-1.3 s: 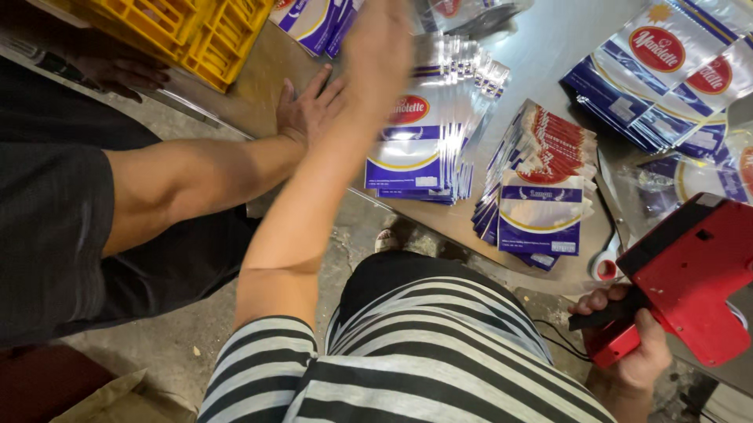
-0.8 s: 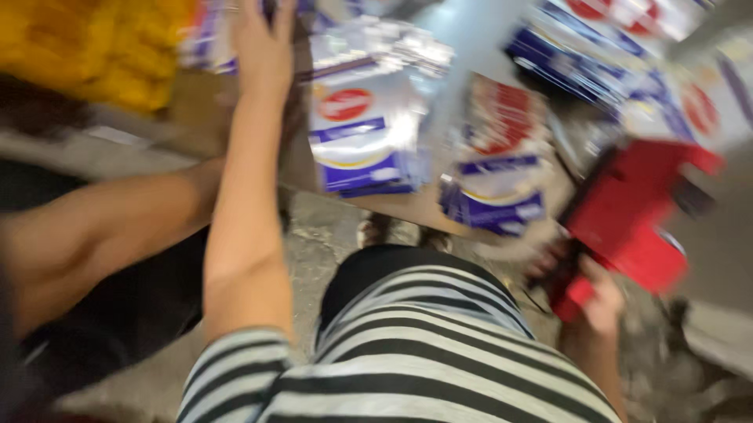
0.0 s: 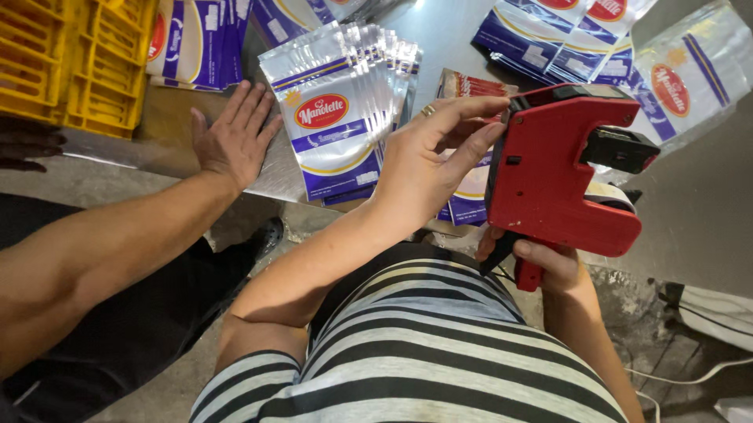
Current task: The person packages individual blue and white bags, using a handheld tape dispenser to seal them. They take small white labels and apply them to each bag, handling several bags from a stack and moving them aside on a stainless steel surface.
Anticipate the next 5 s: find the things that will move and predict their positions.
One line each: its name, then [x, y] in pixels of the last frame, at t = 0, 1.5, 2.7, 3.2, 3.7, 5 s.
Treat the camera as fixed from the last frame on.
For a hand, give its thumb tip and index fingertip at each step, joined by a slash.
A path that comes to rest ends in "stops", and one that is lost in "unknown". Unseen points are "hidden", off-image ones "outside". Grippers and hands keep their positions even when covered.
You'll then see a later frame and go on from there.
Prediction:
red handheld label gun: [559, 170] [514, 162] [510, 158] [505, 154] [510, 152] [573, 155]
left hand: [495, 131]/[501, 100] [421, 141]/[425, 121] [414, 158]/[412, 122] [402, 152]/[403, 128] [402, 154]/[402, 128] [345, 125]/[337, 116]
right hand: [521, 249]/[499, 224] [493, 229]/[483, 194] [486, 228]/[475, 197] [492, 227]/[477, 194] [498, 222]/[493, 182] [531, 188]/[520, 177]

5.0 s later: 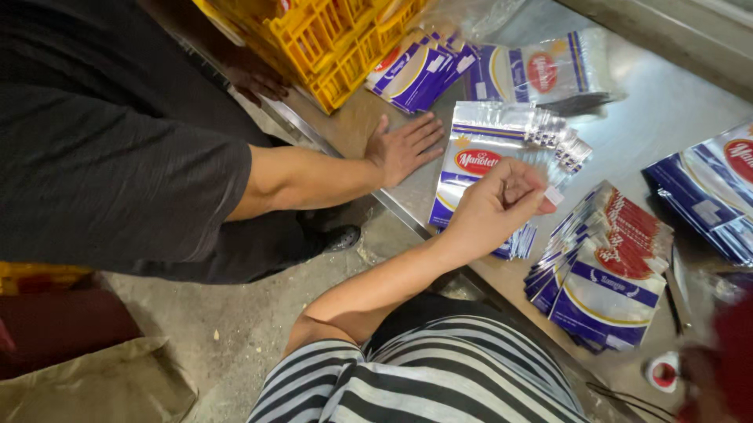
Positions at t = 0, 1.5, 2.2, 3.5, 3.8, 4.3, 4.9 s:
red handheld label gun: [727, 358] hidden hidden outside stops
small white label: [553, 195] [573, 260] [569, 267] [608, 268] [617, 252] [609, 250] [613, 243]
left hand: [539, 197]/[537, 187] [567, 261]/[566, 243] [560, 273]/[564, 253] [601, 267]/[600, 248] [603, 265]/[601, 230] [587, 255]/[574, 238] [591, 257]/[578, 229]
right hand: [658, 357]/[649, 339] [556, 295]/[582, 271] [568, 281]/[583, 270] [614, 269]/[620, 272] [613, 255]/[618, 263] [605, 262]/[610, 269] [616, 250]/[611, 260]

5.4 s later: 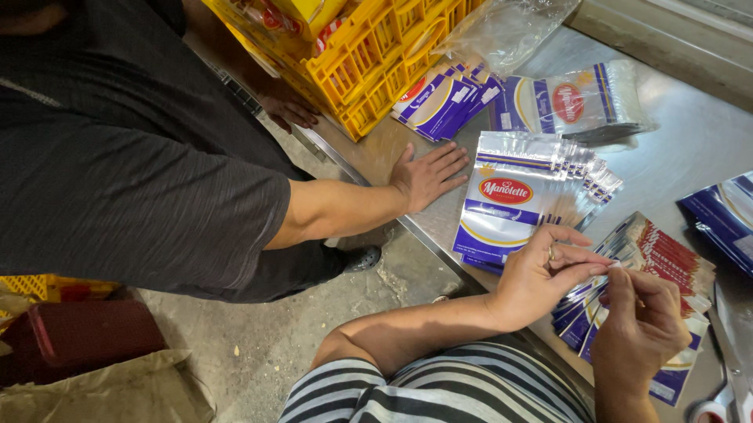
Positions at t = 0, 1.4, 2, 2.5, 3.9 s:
small white label: [614, 264] [639, 286] [645, 289] [635, 288] [573, 263]
left hand: [590, 267]/[578, 246] [616, 286]/[601, 258] [629, 299]/[628, 263] [618, 298]/[627, 285] [563, 272]/[561, 260]
right hand: [614, 275]/[612, 280] [633, 294]/[643, 290] [649, 300]/[643, 298] [638, 299]/[633, 297] [574, 271]/[579, 273]

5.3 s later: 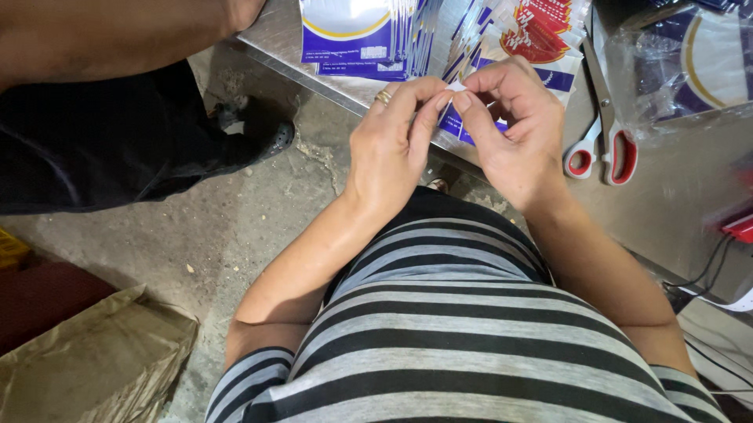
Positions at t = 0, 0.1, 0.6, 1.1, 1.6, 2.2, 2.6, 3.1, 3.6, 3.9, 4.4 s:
small white label: [456, 87] [456, 86] [465, 116] [472, 136] [469, 133] [504, 136] [553, 128] [527, 133] [504, 130] [514, 135] [514, 135]
small white label: hidden hidden [463, 117] [467, 136] [466, 132] [460, 130] [428, 120] [440, 130] [443, 131] [458, 133] [478, 155]
left hand: [439, 98]/[436, 87] [439, 99]/[439, 88] [449, 114]/[453, 114] [455, 136]/[466, 140] [453, 134]/[466, 138] [449, 131]/[467, 141] [421, 123]/[425, 123] [435, 133]/[435, 135] [439, 134]/[444, 133] [451, 136]/[455, 137] [459, 150]/[467, 171]
right hand: [461, 96]/[467, 95] [460, 95]/[468, 94] [475, 125]/[465, 125] [482, 138]/[467, 153] [484, 134]/[465, 142] [517, 141]/[497, 146] [556, 131]/[560, 134] [528, 140]/[529, 133] [512, 152]/[508, 125] [505, 150]/[514, 120] [477, 158]/[481, 146]

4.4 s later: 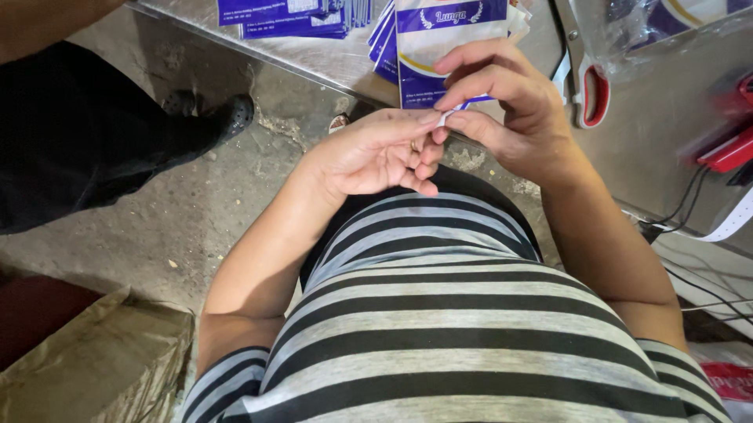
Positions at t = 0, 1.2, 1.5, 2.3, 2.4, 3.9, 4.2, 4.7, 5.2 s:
blue and white bag: [451, 26] [451, 26] [451, 26] [458, 28] [466, 26] [404, 3] [404, 3] [404, 3] outside
blue and white bag: hidden hidden hidden [523, 70] [523, 70] [523, 70] [523, 70] [523, 70] [553, 66]
small white label: [483, 88] [483, 88] [485, 89] [488, 91] [494, 87] [459, 25] [459, 25] [459, 25] [455, 31]
small white label: [446, 118] [441, 95] [446, 95] hidden hidden [535, 130] [539, 125] [541, 119] [553, 134]
left hand: [424, 115]/[437, 137] [427, 91]/[443, 136] [435, 92]/[448, 135] [424, 58]/[396, 49] [424, 55]/[401, 59] [486, 115]/[529, 106] [488, 129]/[531, 116] [479, 130]/[542, 109] [397, 37]/outside
right hand: [445, 121]/[446, 107] [453, 91]/[457, 65] [460, 96]/[465, 87] [547, 90]/[549, 90] [550, 96]/[554, 97] [541, 154]/[537, 137] [531, 147]/[538, 127] [557, 117]/[567, 120] [578, 125]/[577, 131]

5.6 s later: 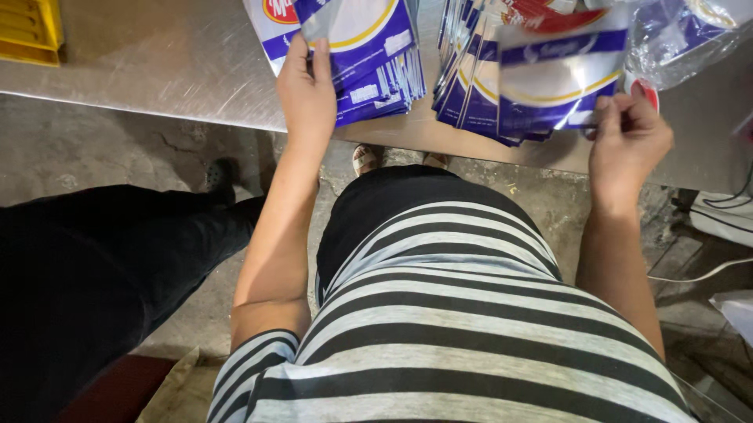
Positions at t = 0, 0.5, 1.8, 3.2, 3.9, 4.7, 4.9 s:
red handheld label gun: hidden hidden hidden [741, 114] [615, 161] [566, 176] [552, 164]
blue and white bag: [353, 18] [348, 34] outside hidden hidden hidden hidden
blue and white bag: [561, 53] [440, 20] outside hidden hidden hidden hidden
small white label: [581, 119] [474, 71] hidden hidden hidden hidden hidden
blue and white bag: hidden hidden [512, 25] [512, 25] [512, 25] [479, 39] [475, 43]
left hand: [323, 42]/[319, 34] [336, 49]/[335, 26] outside [469, 116]/[490, 65] [471, 103]/[487, 61] [467, 87]/[481, 57] [465, 78]/[480, 64]
right hand: [606, 98]/[597, 110] [492, 47]/[486, 54] [644, 124]/[654, 110] [733, 112]/outside [561, 198]/[567, 196] [516, 215]/[529, 207] [505, 204]/[511, 204]

